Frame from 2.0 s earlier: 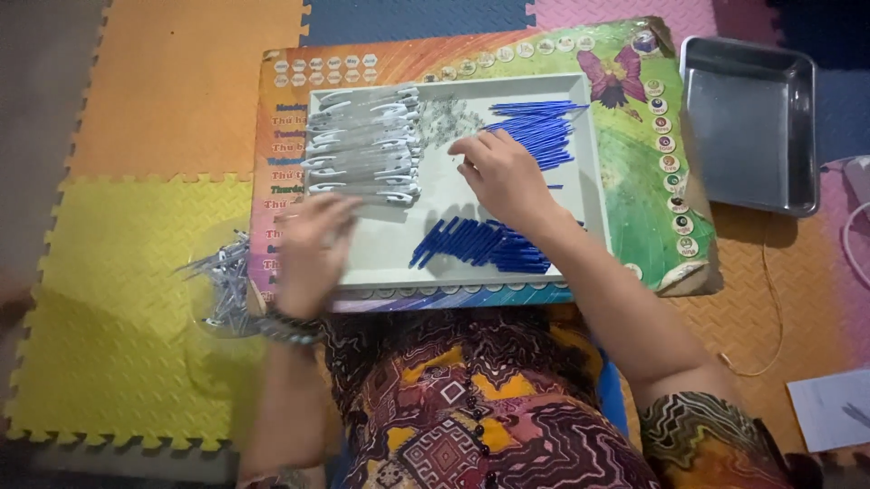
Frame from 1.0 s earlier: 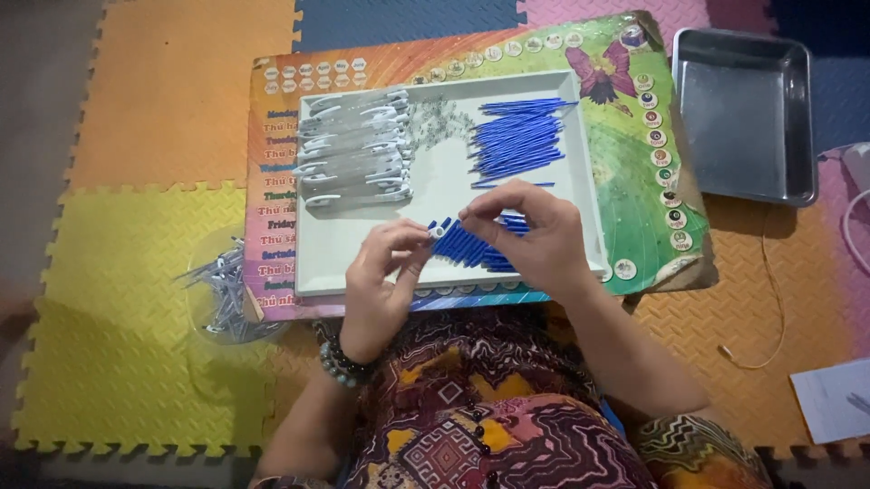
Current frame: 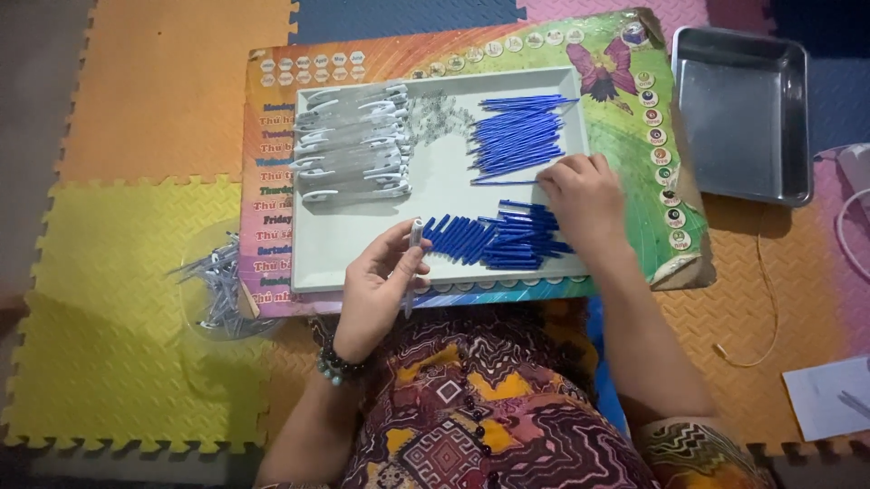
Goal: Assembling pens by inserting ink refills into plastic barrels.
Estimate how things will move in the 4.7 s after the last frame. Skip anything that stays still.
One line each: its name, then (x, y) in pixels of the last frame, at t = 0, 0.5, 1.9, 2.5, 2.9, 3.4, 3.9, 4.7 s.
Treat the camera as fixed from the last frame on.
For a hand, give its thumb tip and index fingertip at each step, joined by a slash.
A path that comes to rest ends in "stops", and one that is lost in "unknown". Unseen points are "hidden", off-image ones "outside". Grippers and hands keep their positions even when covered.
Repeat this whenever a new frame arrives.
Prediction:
clear pen barrel with white clip: (412, 265) (424, 267) (428, 269) (425, 266) (435, 272) (441, 272) (432, 268) (424, 256)
thin blue ink refill: (511, 183) (492, 201) (481, 208) hidden hidden hidden hidden hidden
short blue pen plunger: (523, 205) (523, 205) (523, 205) (521, 206) (499, 201) (482, 222) (469, 217) (455, 220)
left hand: (418, 249)/(417, 221) (434, 264)/(432, 224) (435, 269)/(441, 234) (434, 265)/(433, 223) (442, 269)/(436, 228) (449, 274)/(453, 235) (436, 268)/(442, 240) (428, 265)/(429, 235)
right hand: (540, 180)/(543, 176) (526, 171)/(520, 173) (524, 162)/(498, 171) (519, 199)/(525, 195) (501, 198)/(503, 195) (479, 220)/(469, 217) (476, 217)/(470, 208) (467, 222)/(460, 219)

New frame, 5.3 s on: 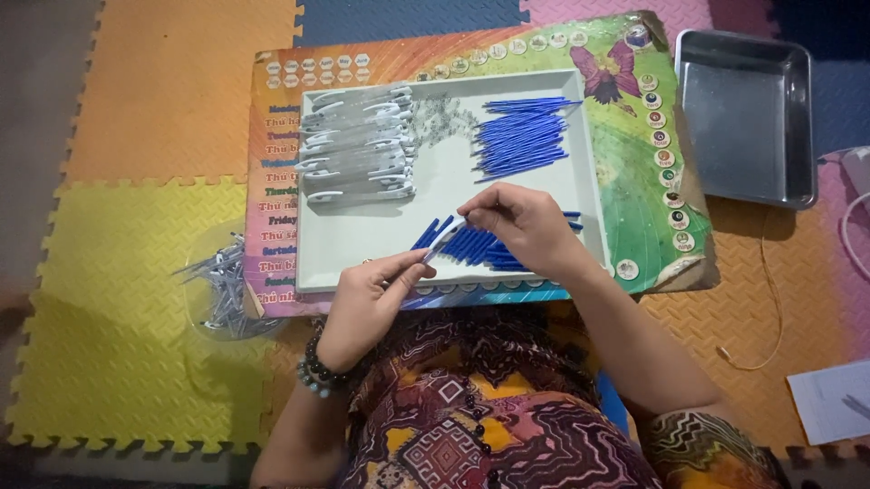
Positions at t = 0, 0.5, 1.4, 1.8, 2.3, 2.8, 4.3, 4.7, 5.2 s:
clear pen barrel with white clip: (428, 255) (386, 251) hidden hidden hidden hidden hidden hidden hidden
clear pen barrel with white clip: (359, 196) (359, 196) (359, 196) (359, 196) (351, 205) (438, 276) (422, 264) (423, 267) (443, 280)
thin blue ink refill: hidden hidden hidden hidden hidden (521, 173) (504, 182) (488, 216) hidden
small metal spring: hidden hidden hidden (464, 161) (482, 180) (452, 238) hidden hidden hidden
left hand: (421, 268)/(431, 253) (375, 269)/(384, 249) (191, 262)/(177, 250) (323, 208)/(321, 191) (331, 219)/(319, 204) (449, 266)/(450, 252) (424, 252)/(436, 232) (424, 254)/(436, 235) (449, 270)/(462, 248)
right hand: (476, 213)/(464, 213) (472, 201)/(462, 188) (475, 148)/(478, 146) (478, 171)/(468, 159) (498, 184)/(492, 174) (460, 241)/(464, 228) (527, 174)/(535, 174) (515, 195)/(514, 190) (524, 203)/(511, 209)

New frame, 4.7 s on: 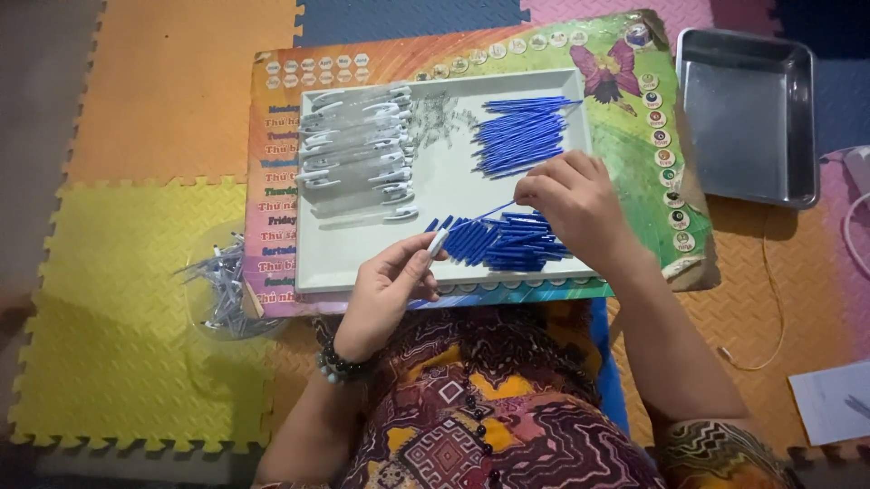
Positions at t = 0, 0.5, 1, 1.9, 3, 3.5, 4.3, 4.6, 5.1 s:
clear pen barrel with white clip: (421, 265) (441, 278) (430, 277) (434, 282) (429, 286) (425, 288) (423, 288) (422, 291) (191, 289)
short blue pen plunger: hidden hidden (556, 210) (492, 217) (455, 234) (448, 233) (447, 232) (446, 232) (162, 251)
left hand: (423, 252)/(435, 233) (448, 268)/(461, 246) (434, 255)/(447, 233) (441, 269)/(456, 244) (434, 261)/(446, 241) (428, 257)/(442, 239) (426, 258)/(440, 242) (425, 259)/(441, 241) (182, 280)/(156, 245)
right hand: (515, 192)/(513, 187) (523, 201)/(511, 207) (566, 229)/(571, 221) (482, 231)/(482, 206) (453, 238)/(451, 236) (454, 231)/(445, 230) (446, 232)/(448, 236) (447, 230)/(445, 231) (490, 152)/(490, 146)

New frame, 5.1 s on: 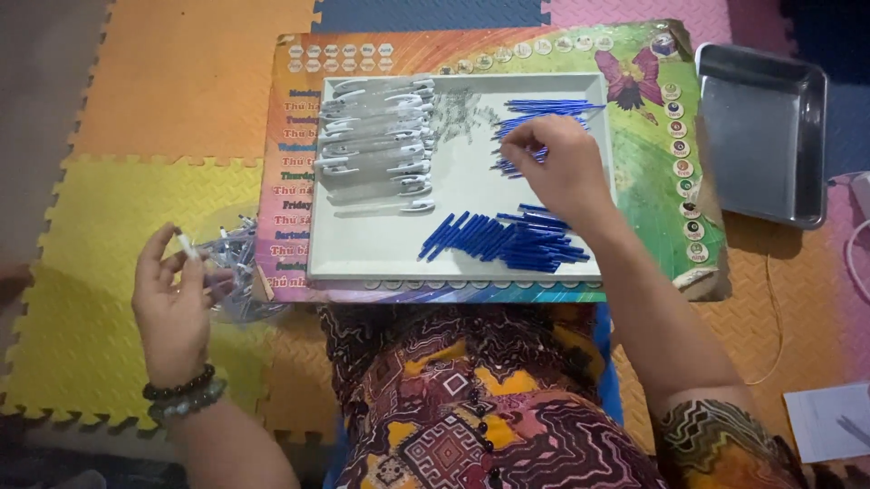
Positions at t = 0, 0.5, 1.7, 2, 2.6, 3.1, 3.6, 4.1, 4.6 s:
clear pen barrel with white clip: (204, 272) (246, 272) (190, 253) (211, 276) hidden hidden hidden hidden hidden
clear pen barrel with white clip: (382, 209) (382, 209) (382, 209) (382, 209) (377, 209) (379, 210) (396, 220) (415, 234) (427, 236)
short blue pen plunger: (178, 232) (211, 217) (142, 213) hidden hidden hidden hidden hidden hidden
small metal spring: hidden hidden hidden hidden hidden hidden (468, 122) (449, 162) hidden
left hand: (196, 262)/(172, 226) (221, 252)/(193, 199) (163, 242)/(123, 208) (214, 269)/(202, 250) (391, 215)/(397, 201) (389, 210)/(393, 194) (401, 219)/(400, 193) (418, 232)/(421, 204) (428, 238)/(435, 209)
right hand: (508, 154)/(509, 148) (476, 137)/(477, 124) (474, 132)/(477, 121) (485, 128)/(486, 116) (482, 141)/(477, 125) (482, 139)/(477, 133) (481, 150)/(470, 123) (459, 179)/(450, 154) (468, 200)/(456, 171)

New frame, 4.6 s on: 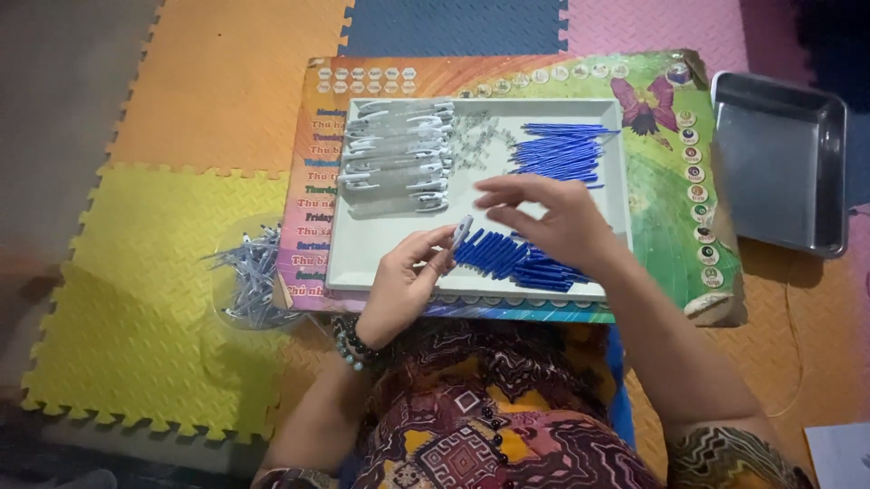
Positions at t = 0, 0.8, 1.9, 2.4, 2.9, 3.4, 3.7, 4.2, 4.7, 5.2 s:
clear pen barrel with white clip: (447, 249) (444, 251) (450, 264) (457, 269) (454, 266) (457, 273) stops
thin blue ink refill: hidden (556, 192) (511, 220) hidden hidden hidden hidden hidden hidden hidden
short blue pen plunger: hidden hidden hidden hidden (577, 223) (528, 233) (525, 231) (506, 224) (497, 227) (489, 230)
left hand: (446, 250)/(454, 223) (444, 254)/(449, 228) (456, 267)/(464, 243) (463, 269)/(474, 246) (455, 266)/(465, 243) (462, 274)/(472, 253) (465, 281)/(477, 261) (468, 281)/(479, 257) (464, 277)/(475, 253) (459, 275)/(470, 253)
right hand: (487, 215)/(477, 187) (560, 192)/(567, 185) (535, 201)/(530, 199) (540, 199)/(521, 190) (582, 226)/(587, 217) (517, 228)/(513, 224) (516, 234)/(508, 226) (516, 220)/(512, 205) (508, 226)/(504, 216) (500, 231)/(493, 231)

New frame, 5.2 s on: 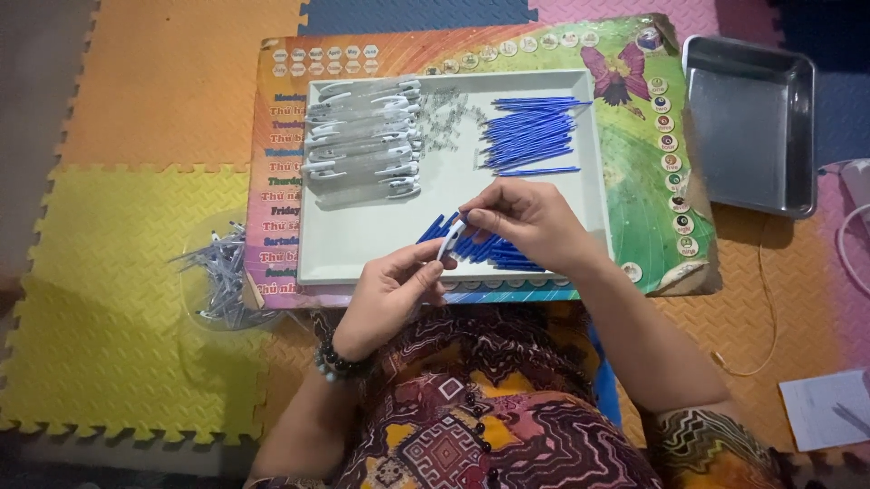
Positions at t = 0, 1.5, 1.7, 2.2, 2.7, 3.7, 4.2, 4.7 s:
clear pen barrel with white clip: (438, 259) (431, 262) (405, 250) (220, 293) hidden hidden hidden hidden
clear pen barrel with white clip: (370, 192) (370, 192) (370, 192) (370, 192) (370, 192) (377, 195) (423, 232) (439, 235)
small metal spring: hidden hidden hidden (507, 176) (502, 179) (474, 161) (465, 191) (474, 193)
left hand: (435, 264)/(445, 240) (432, 264)/(439, 244) (405, 258)/(416, 240) (233, 294)/(219, 300) (263, 293)/(259, 293) (374, 206)/(378, 193) (427, 242)/(428, 219) (438, 248)/(438, 226)
right hand: (473, 216)/(466, 216) (462, 215)/(463, 221) (470, 210)/(465, 190) (524, 184)/(518, 176) (516, 183)/(514, 176) (479, 172)/(480, 159) (476, 184)/(479, 177) (486, 197)/(478, 186)

